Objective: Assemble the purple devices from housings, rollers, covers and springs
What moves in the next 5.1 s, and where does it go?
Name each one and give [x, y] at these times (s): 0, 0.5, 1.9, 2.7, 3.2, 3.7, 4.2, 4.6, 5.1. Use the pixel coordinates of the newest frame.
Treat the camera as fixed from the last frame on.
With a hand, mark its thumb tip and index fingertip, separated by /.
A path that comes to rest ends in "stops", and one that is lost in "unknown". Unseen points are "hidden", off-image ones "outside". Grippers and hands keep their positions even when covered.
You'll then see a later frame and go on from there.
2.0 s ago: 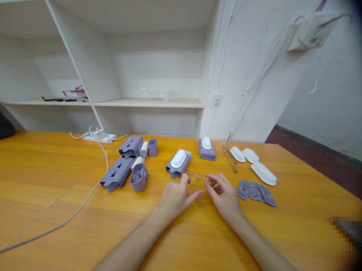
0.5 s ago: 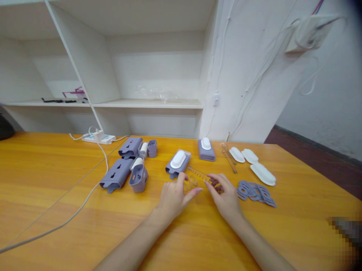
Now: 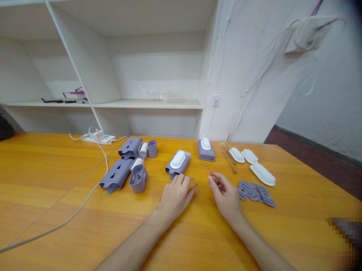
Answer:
metal coil spring: [208, 171] [209, 171] [223, 160] [227, 162] [227, 162] [226, 162] [227, 160] [222, 162] [229, 162]
metal coil spring: [192, 184] [184, 197] hidden hidden hidden hidden hidden hidden hidden
left hand: [193, 188]/[191, 183] [191, 179]/[185, 173] [200, 197]/[198, 179] [201, 198]/[203, 185] [202, 199]/[203, 186] stops
right hand: [210, 179]/[209, 176] [213, 178]/[208, 178] [225, 171]/[225, 171] [222, 173]/[223, 172] [222, 173]/[223, 172] [222, 173]/[223, 172] [224, 173]/[225, 170] [222, 174]/[223, 170] [223, 176]/[227, 177]

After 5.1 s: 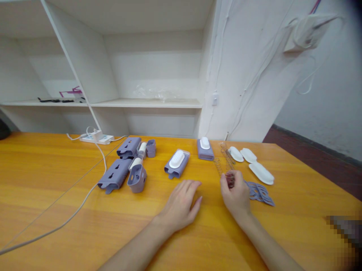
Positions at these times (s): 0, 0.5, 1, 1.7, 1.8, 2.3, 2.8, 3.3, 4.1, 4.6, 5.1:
metal coil spring: [227, 162] [230, 169] [226, 169] [219, 170] [212, 175] [209, 176] [223, 182] [221, 186] stops
flat purple oval plate: hidden hidden [239, 184] [213, 182] [202, 189] [199, 195] [192, 184] [193, 182] [194, 184] stops
left hand: [200, 199]/[204, 186] [200, 201]/[205, 188] [200, 202]/[204, 189] [201, 202]/[202, 184] [205, 206]/[202, 182] [205, 207]/[203, 179] [199, 187]/[195, 177] [189, 177]/[194, 175] [192, 179]/[196, 178] [193, 181]/[195, 179] [194, 184]/[194, 180]
right hand: [222, 175]/[226, 176] [232, 177]/[235, 183] [235, 182]/[242, 185] [214, 180]/[221, 189] [204, 185]/[213, 194] [199, 189]/[208, 196] [211, 179]/[206, 189] [204, 186]/[204, 182] [203, 186]/[202, 179] [202, 187]/[201, 180] [201, 187]/[200, 181]

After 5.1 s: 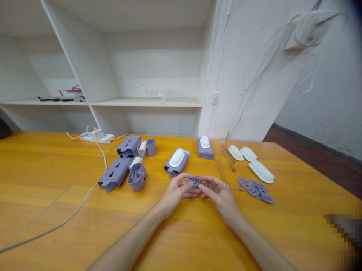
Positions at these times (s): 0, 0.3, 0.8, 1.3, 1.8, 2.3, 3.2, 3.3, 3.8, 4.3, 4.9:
metal coil spring: [221, 186] [221, 186] [221, 186] [220, 186] [219, 188] [219, 189] [217, 191] [216, 191] [216, 192] [216, 192] [214, 187]
left hand: [194, 182]/[194, 179] [196, 182]/[194, 179] [198, 183]/[193, 180] [198, 183]/[194, 181] [198, 183]/[193, 180] [197, 183]/[192, 181] [196, 185]/[190, 182] [196, 185]/[190, 182] [195, 184]/[191, 181] [194, 184]/[194, 182] [195, 190]/[196, 181]

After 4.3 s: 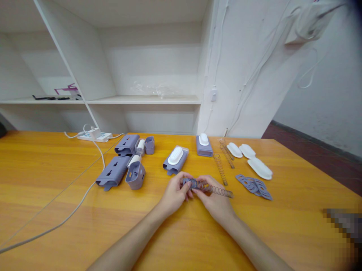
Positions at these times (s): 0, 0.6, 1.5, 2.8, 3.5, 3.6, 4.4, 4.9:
metal coil spring: [215, 190] [212, 185] [218, 183] [216, 178] [222, 171] [227, 169] [223, 168] [220, 166]
flat purple oval plate: [190, 183] [191, 182] [193, 178] [192, 183] [200, 180] [205, 179] [208, 183] [210, 182]
purple oval cup housing: [135, 175] [135, 175] [135, 175] [135, 175] [135, 175] [135, 175] [135, 174] [189, 184]
left hand: [193, 182]/[193, 180] [194, 188]/[195, 178] [195, 185]/[193, 176] [202, 190]/[194, 176] [196, 189]/[191, 172] [188, 184]/[190, 172] [144, 164]/[145, 160] [192, 188]/[191, 181]
right hand: [196, 187]/[195, 183] [197, 187]/[195, 180] [200, 181]/[200, 176] [200, 180]/[200, 182] [207, 177]/[206, 175] [212, 175]/[211, 173] [212, 175]/[213, 171] [212, 175]/[214, 168]

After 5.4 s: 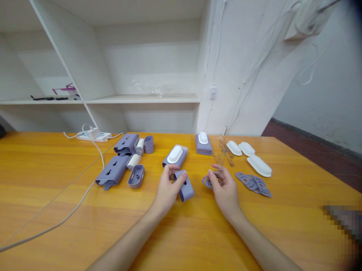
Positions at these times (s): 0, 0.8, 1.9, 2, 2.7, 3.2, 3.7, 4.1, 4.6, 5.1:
metal coil spring: [219, 164] [200, 174] [201, 177] [202, 178] [204, 181] [193, 166] [211, 182] [212, 181] [214, 181] [215, 181]
flat purple oval plate: [209, 181] [210, 186] [223, 166] [223, 166] [220, 165] [204, 149] [230, 175] [235, 177] stops
purple oval cup housing: [184, 186] [180, 171] [179, 190] [180, 192] [182, 199] [178, 189] [181, 199] [184, 187] [187, 183] [187, 182]
left hand: [186, 174]/[181, 169] [181, 169]/[179, 171] [185, 174]/[184, 176] [189, 177]/[187, 179] [198, 191]/[194, 189] [187, 174]/[185, 176] [197, 186]/[194, 187] [188, 176]/[184, 168] [187, 176]/[184, 167] [189, 179]/[186, 169]
right hand: [210, 172]/[211, 166] [202, 179]/[199, 170] [212, 177]/[202, 169] [211, 177]/[202, 169] [208, 178]/[202, 171] [204, 182]/[207, 176] [197, 185]/[197, 185] [200, 180]/[201, 180] [198, 181]/[200, 184] [197, 180]/[198, 182]

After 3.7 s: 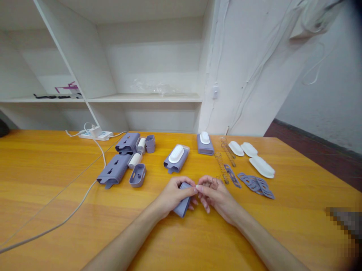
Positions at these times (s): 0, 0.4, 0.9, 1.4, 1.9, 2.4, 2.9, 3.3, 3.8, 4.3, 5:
metal coil spring: [213, 183] [214, 181] [216, 182] [217, 182] [215, 183] [215, 182] [215, 180] [213, 182] [193, 163] [202, 157] [198, 163]
flat purple oval plate: [232, 175] [238, 178] [238, 179] [238, 181] [233, 182] [235, 181] [231, 173] [228, 179] [193, 147] [196, 143] [186, 153]
purple oval cup housing: [183, 199] [186, 187] [188, 183] [189, 183] [191, 185] [191, 186] [191, 184] [190, 186] [192, 180] [208, 171] [211, 175]
left hand: [199, 187]/[196, 187] [190, 176]/[186, 168] [189, 176]/[186, 167] [191, 179]/[188, 169] [194, 184]/[189, 172] [196, 183]/[189, 173] [192, 179]/[187, 171] [193, 182]/[185, 176] [191, 176]/[186, 170] [185, 178]/[182, 167] [179, 177]/[183, 162]
right hand: [199, 185]/[199, 186] [201, 181]/[203, 180] [200, 181]/[201, 184] [199, 180]/[199, 182] [196, 183]/[197, 185] [195, 182]/[196, 184] [200, 179]/[199, 181] [196, 181]/[196, 183] [197, 182]/[199, 168] [212, 172]/[216, 162] [215, 171]/[216, 164]

